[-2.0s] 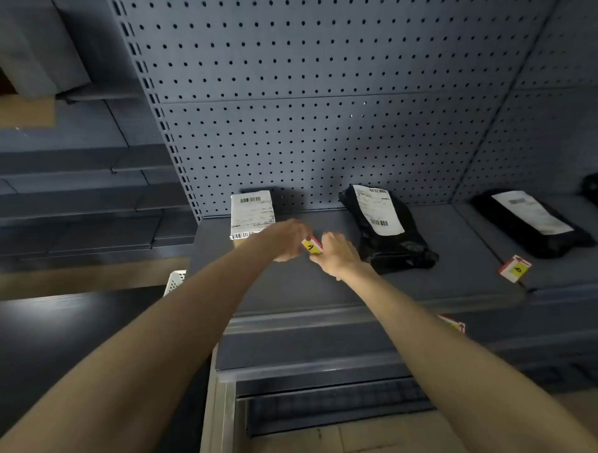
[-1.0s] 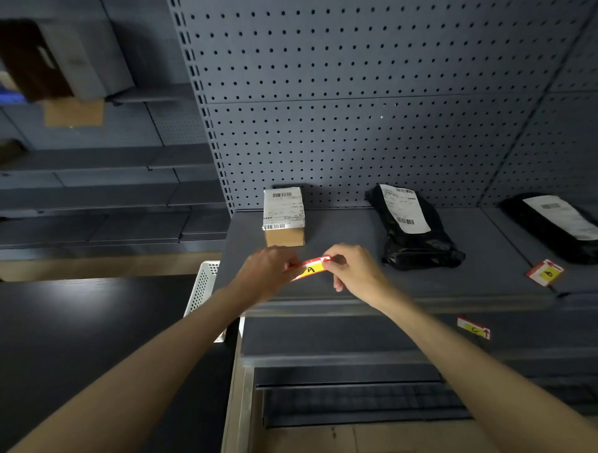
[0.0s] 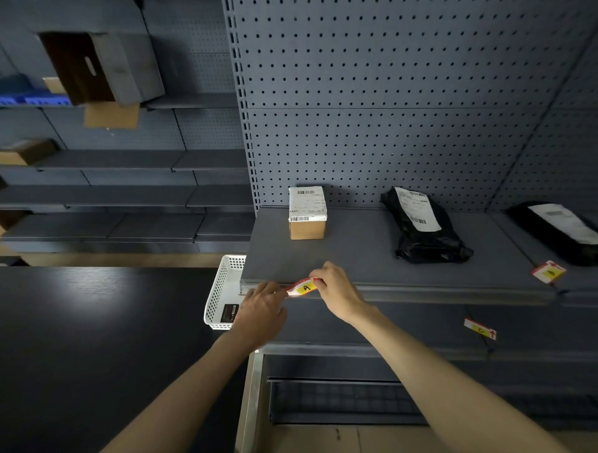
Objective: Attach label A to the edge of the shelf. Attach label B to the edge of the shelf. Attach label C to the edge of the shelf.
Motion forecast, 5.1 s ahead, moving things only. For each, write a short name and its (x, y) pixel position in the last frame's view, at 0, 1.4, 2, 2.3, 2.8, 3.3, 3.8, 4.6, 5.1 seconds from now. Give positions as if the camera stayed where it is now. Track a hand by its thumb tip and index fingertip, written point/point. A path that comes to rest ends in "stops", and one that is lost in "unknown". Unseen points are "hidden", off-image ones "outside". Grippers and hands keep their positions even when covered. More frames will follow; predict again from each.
red and yellow label B: (548, 272) (560, 273) (542, 269) (545, 267) (466, 282) (452, 284) (441, 293) (449, 290) (449, 290)
red and yellow label C: (480, 329) (480, 329) (480, 329) (480, 329) (480, 329) hidden hidden (502, 331) (468, 327)
left hand: (284, 304)/(289, 290) (569, 278)/(548, 273) (551, 281)/(524, 264) (550, 270)/(541, 271) (448, 292)/(445, 287) (434, 305)/(432, 286) (432, 309)/(430, 288) (549, 336)/(544, 334) (494, 330)/(491, 322)
right hand: (316, 277)/(311, 278) (582, 273)/(578, 268) (570, 273)/(560, 263) (560, 264)/(551, 246) (492, 274)/(485, 275) (470, 276)/(464, 282) (456, 280)/(449, 277) (576, 339)/(586, 343) (517, 337)/(523, 337)

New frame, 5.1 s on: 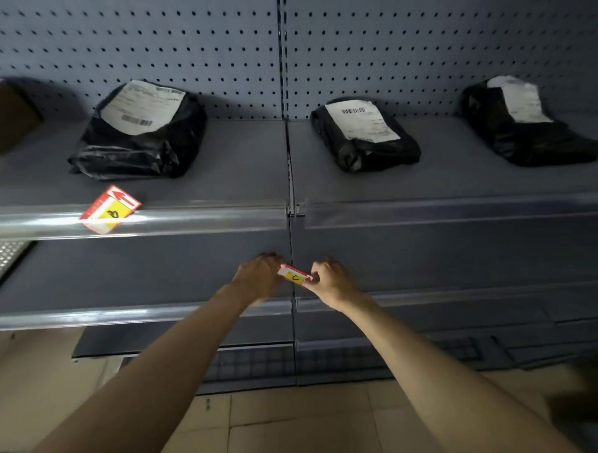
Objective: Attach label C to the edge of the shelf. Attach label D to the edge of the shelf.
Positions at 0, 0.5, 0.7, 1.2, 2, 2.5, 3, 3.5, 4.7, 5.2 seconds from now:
red and yellow label C: (295, 275) (295, 272) (297, 276) (346, 257) (380, 189) (385, 199) (380, 208) (402, 197) stops
left hand: (281, 273)/(285, 265) (292, 275)/(293, 264) (290, 279)/(292, 277) (349, 246)/(344, 245) (350, 234)/(354, 207) (352, 232)/(357, 205) (350, 234)/(354, 213) (399, 179)/(393, 179) outside outside
right hand: (306, 280)/(317, 279) (302, 286)/(308, 276) (306, 281)/(304, 280) (376, 253)/(373, 256) (429, 169)/(423, 176) (423, 184)/(417, 186) (405, 181)/(399, 197) (465, 155)/(466, 159) outside outside

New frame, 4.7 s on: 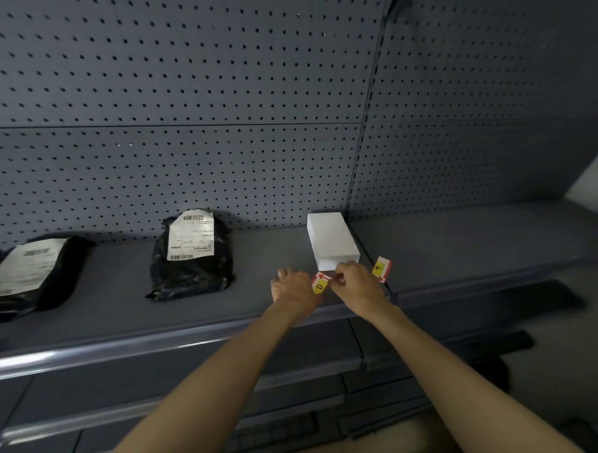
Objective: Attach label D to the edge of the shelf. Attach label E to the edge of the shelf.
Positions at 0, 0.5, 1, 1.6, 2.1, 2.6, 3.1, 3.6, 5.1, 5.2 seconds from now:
red and yellow label D: (320, 283) (305, 284) (189, 313) (180, 326) (172, 331) (172, 326) (184, 331) stops
left hand: (321, 293)/(299, 280) (293, 289)/(299, 288) (163, 323)/(163, 319) (145, 362)/(156, 332) (142, 363)/(153, 335) (143, 364)/(153, 341) (169, 329)/(163, 327) (346, 275)/(334, 276) (380, 278)/(370, 272) (380, 278)/(369, 273)
right hand: (331, 279)/(337, 281) (314, 277)/(318, 260) (204, 304)/(201, 309) (193, 313)/(191, 318) (182, 315)/(183, 322) (181, 312)/(183, 320) (212, 305)/(219, 300) (376, 274)/(382, 275) (395, 279)/(402, 274) (396, 279)/(402, 275)

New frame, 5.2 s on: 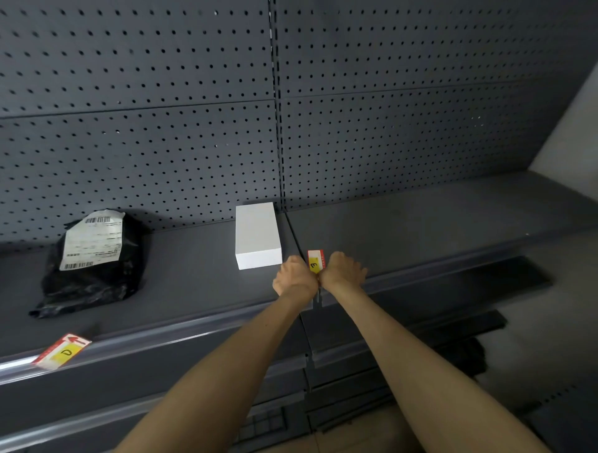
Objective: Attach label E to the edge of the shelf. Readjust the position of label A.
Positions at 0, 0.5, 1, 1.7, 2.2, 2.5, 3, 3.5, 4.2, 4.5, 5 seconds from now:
red and yellow label E: (316, 262) (310, 252) (259, 292) (259, 302) (260, 311) (253, 312) (253, 312) hidden hidden hidden hidden
left hand: (304, 273)/(296, 268) (289, 270)/(293, 275) (243, 325)/(245, 312) (249, 328)/(246, 314) (246, 323)/(246, 312) (226, 307)/(223, 305) outside unknown
right hand: (322, 274)/(331, 268) (325, 260)/(323, 266) (276, 290)/(268, 282) (274, 286)/(267, 288) (275, 298)/(270, 287) (260, 285)/(271, 279) outside/(17, 307) outside unknown

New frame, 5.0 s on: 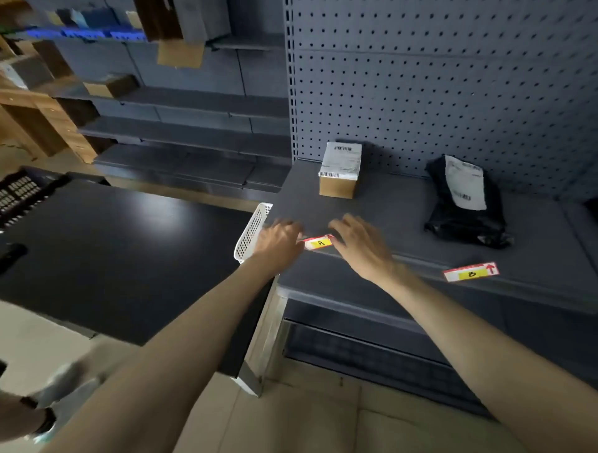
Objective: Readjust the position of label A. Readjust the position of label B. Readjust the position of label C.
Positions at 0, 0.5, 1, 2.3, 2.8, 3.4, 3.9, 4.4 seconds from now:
red and yellow label B: (471, 273) (471, 273) (471, 273) (464, 277) (460, 278) (443, 275) stops
left hand: (302, 240)/(300, 233) (307, 236)/(305, 239) (315, 238)/(315, 234) (447, 272)/(452, 271) (456, 267)/(452, 266) outside outside outside
right hand: (332, 234)/(333, 228) (346, 240)/(344, 242) (346, 244)/(349, 244) (504, 275)/(503, 278) (499, 278)/(499, 277) outside outside outside

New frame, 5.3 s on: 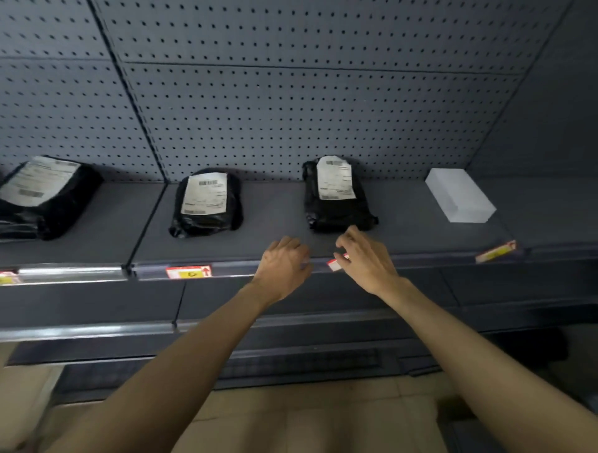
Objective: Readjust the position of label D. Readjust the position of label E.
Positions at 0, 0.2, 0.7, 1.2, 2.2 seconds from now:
red and yellow label D: (337, 262) (344, 261) (348, 265) (365, 262) (365, 262)
left hand: (307, 263)/(302, 262) (330, 264)/(326, 257) (331, 255)/(329, 259) (376, 255)/(366, 256) (484, 251)/(478, 251)
right hand: (337, 251)/(341, 245) (359, 251)/(360, 249) (368, 260)/(369, 263) (401, 254)/(409, 250) (519, 247)/(519, 244)

